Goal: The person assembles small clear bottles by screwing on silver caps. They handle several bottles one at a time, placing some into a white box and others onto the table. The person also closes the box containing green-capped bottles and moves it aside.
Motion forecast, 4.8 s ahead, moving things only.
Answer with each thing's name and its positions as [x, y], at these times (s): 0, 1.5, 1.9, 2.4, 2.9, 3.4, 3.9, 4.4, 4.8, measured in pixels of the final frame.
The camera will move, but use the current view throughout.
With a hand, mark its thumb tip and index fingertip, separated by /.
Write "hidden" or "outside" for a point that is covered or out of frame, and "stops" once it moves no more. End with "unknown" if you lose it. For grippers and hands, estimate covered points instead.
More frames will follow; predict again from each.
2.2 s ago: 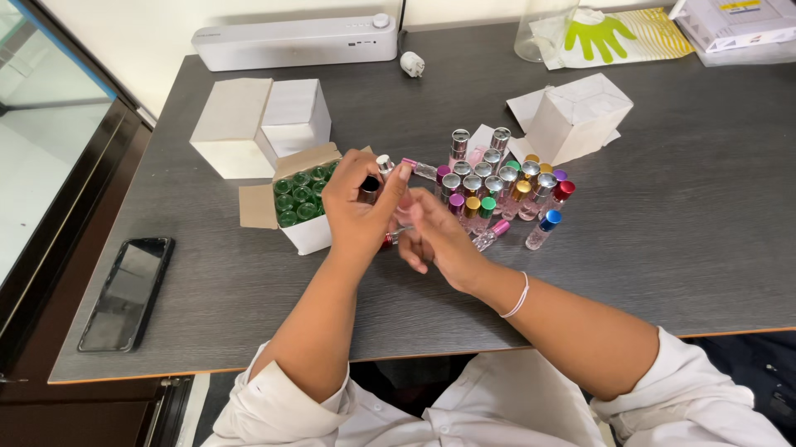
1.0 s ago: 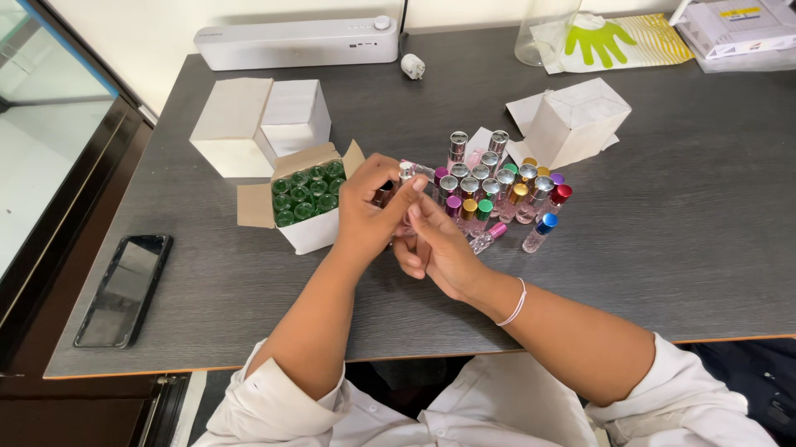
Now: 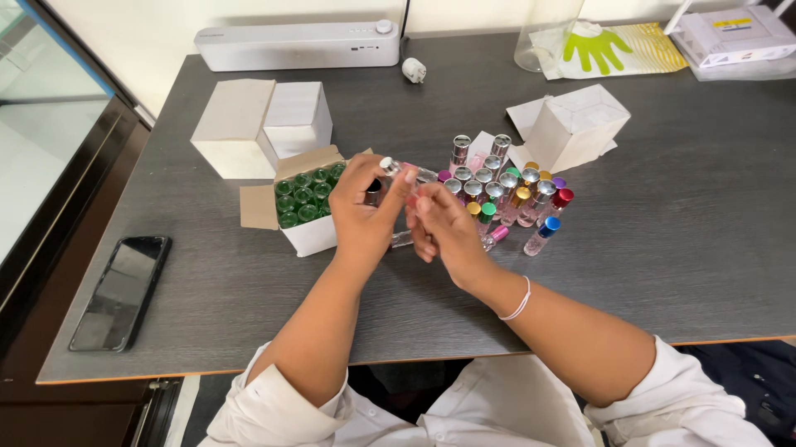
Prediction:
left hand: [410, 170]/[401, 186] [413, 172]/[416, 189] [403, 165]/[411, 179] [401, 163]/[410, 172] [410, 174]/[416, 183] [403, 166]/[405, 183] [411, 179]/[413, 184] [390, 160]/[398, 174] [404, 171]/[412, 176]
right hand: [425, 199]/[409, 196] [431, 190]/[411, 233] [430, 196]/[389, 210] [426, 197]/[404, 197] [451, 177]/[440, 236] [424, 199]/[403, 199] [436, 181]/[426, 243] [421, 201]/[403, 195] [444, 185]/[440, 236]

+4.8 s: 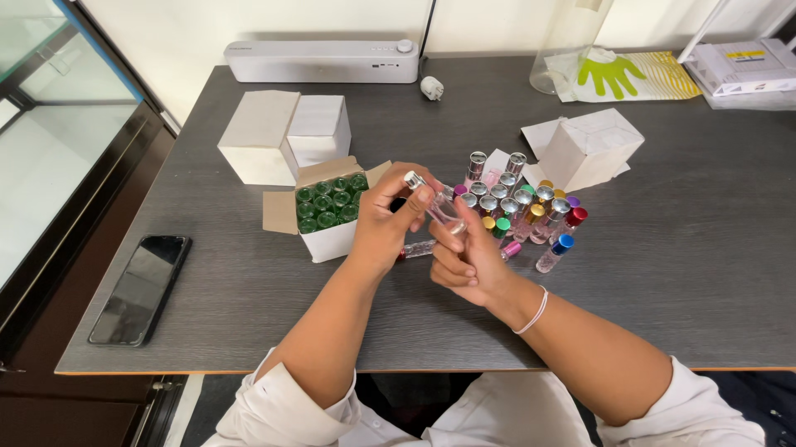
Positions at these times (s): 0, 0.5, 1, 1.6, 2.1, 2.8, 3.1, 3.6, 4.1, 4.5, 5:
small vial with red cap: [417, 250] [417, 250] [417, 250] [417, 250] [417, 250] [417, 250] [417, 250] [426, 247] [435, 241] [443, 235] hidden
left hand: [429, 182]/[436, 188] [423, 182]/[422, 195] [433, 185]/[435, 193] [430, 182]/[424, 194] [421, 180]/[436, 189] [445, 189]/[432, 203] [447, 192]/[426, 214] [442, 190]/[427, 208] [429, 184]/[421, 200] [431, 186]/[421, 202] [431, 185]/[433, 201]
right hand: [464, 198]/[458, 248] [439, 217]/[433, 209] [451, 203]/[419, 223] [431, 224]/[427, 210] [445, 214]/[414, 229] [425, 230]/[429, 206] [411, 270]/[421, 225] [424, 261]/[432, 237] [446, 246]/[441, 224] [437, 243]/[441, 224] [416, 247]/[447, 184]

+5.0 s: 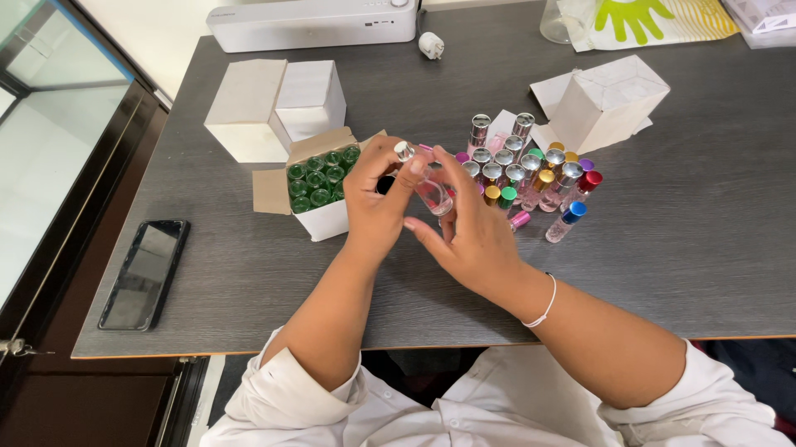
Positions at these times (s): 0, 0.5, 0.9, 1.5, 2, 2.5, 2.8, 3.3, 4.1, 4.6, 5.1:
clear bottle with silver spray top: [427, 183] [423, 177] [428, 183] [425, 173] [424, 177] [402, 201] [400, 207] [403, 212] [400, 210] [401, 219] [409, 201]
left hand: [423, 154]/[426, 172] [412, 155]/[431, 161] [417, 156]/[433, 158] [410, 145]/[422, 149] [406, 147]/[427, 149] [402, 163]/[437, 152] [402, 190]/[444, 180] [404, 193]/[440, 188] [407, 187]/[438, 193] [399, 182]/[442, 175] [396, 158]/[430, 166]
right hand: [412, 222]/[442, 152] [449, 186]/[422, 181] [467, 173]/[418, 219] [436, 193]/[428, 167] [458, 171]/[409, 202] [408, 220]/[409, 185] [418, 222]/[407, 209] [425, 213]/[407, 226] [415, 222]/[417, 249] [420, 219]/[423, 254] [417, 216]/[414, 202]

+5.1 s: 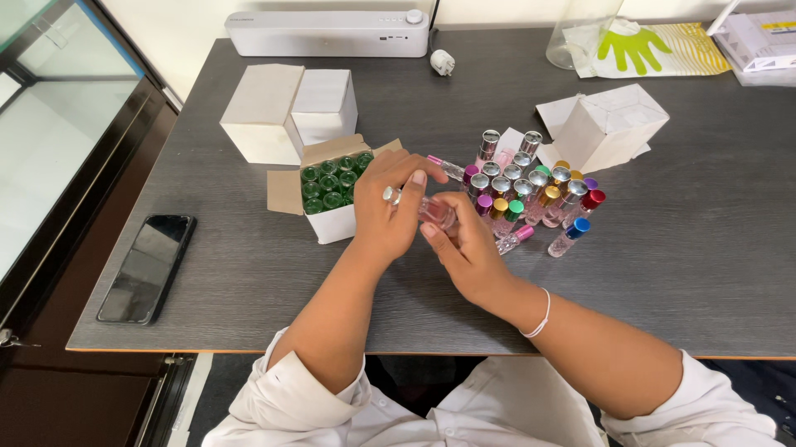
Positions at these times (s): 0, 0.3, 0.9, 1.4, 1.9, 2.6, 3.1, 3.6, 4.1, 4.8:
clear bottle with silver spray top: [425, 209] [421, 208] [416, 224] [409, 203] [410, 221] [422, 216] [428, 224] [422, 210] stops
silver bottle cap: hidden hidden hidden [396, 175] [413, 189] [410, 186] [428, 194] hidden hidden [422, 184]
left hand: [419, 167]/[449, 177] [428, 166]/[459, 148] [426, 203]/[467, 199] [406, 179]/[435, 141] [420, 197]/[457, 155] [421, 187]/[446, 139] [438, 201]/[477, 171] [423, 182]/[456, 159] [431, 189]/[460, 185] [434, 190]/[465, 178]
right hand: [430, 224]/[428, 211] [426, 224]/[430, 195] [438, 220]/[420, 242] [420, 229]/[429, 195] [436, 228]/[424, 245] [428, 231]/[426, 208] [438, 206]/[416, 237] [425, 224]/[420, 203] [439, 208]/[412, 220] [436, 212]/[416, 219]

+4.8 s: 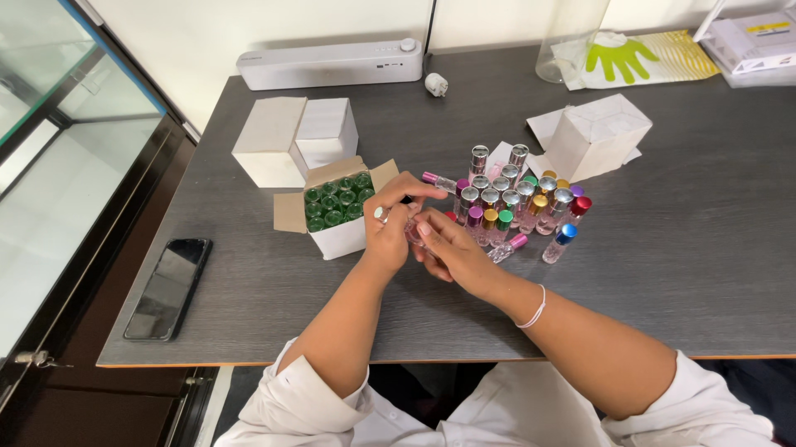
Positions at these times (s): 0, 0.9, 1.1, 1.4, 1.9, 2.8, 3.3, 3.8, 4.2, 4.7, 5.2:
left hand: [418, 204]/[446, 192] [419, 206]/[443, 210] [404, 195]/[432, 189] [423, 185]/[447, 182] [403, 184]/[446, 186] [414, 214]/[446, 211] [401, 199]/[441, 189] [416, 217]/[450, 218] [400, 205]/[433, 196] [407, 209]/[439, 208] [394, 193]/[421, 167]
right hand: [425, 225]/[408, 232] [428, 215]/[433, 256] [432, 219]/[412, 243] [416, 231]/[418, 208] [421, 224]/[425, 210] [429, 226]/[407, 235] [419, 233]/[409, 217] [435, 216]/[412, 241] [418, 235]/[407, 213] [429, 225]/[409, 242] [406, 243]/[414, 206]

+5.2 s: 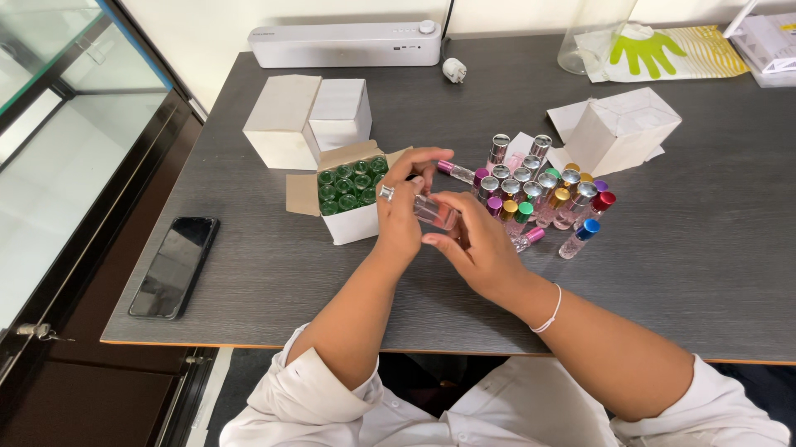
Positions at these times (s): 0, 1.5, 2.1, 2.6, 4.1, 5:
clear bottle with silver spray top: [423, 207] [439, 226] [435, 213] [449, 238] [457, 250] [449, 232]
silver bottle cap: hidden hidden hidden [442, 192] hidden [435, 210]
left hand: [420, 180]/[450, 154] [453, 202]/[494, 178] [422, 183]/[455, 144] [456, 224]/[494, 176] [497, 277]/[516, 192] [456, 241]/[455, 204]
right hand: [428, 233]/[437, 195] [453, 221]/[441, 255] [442, 230]/[440, 195] [454, 255]/[450, 253] [432, 243]/[441, 248] [423, 239]/[420, 218]

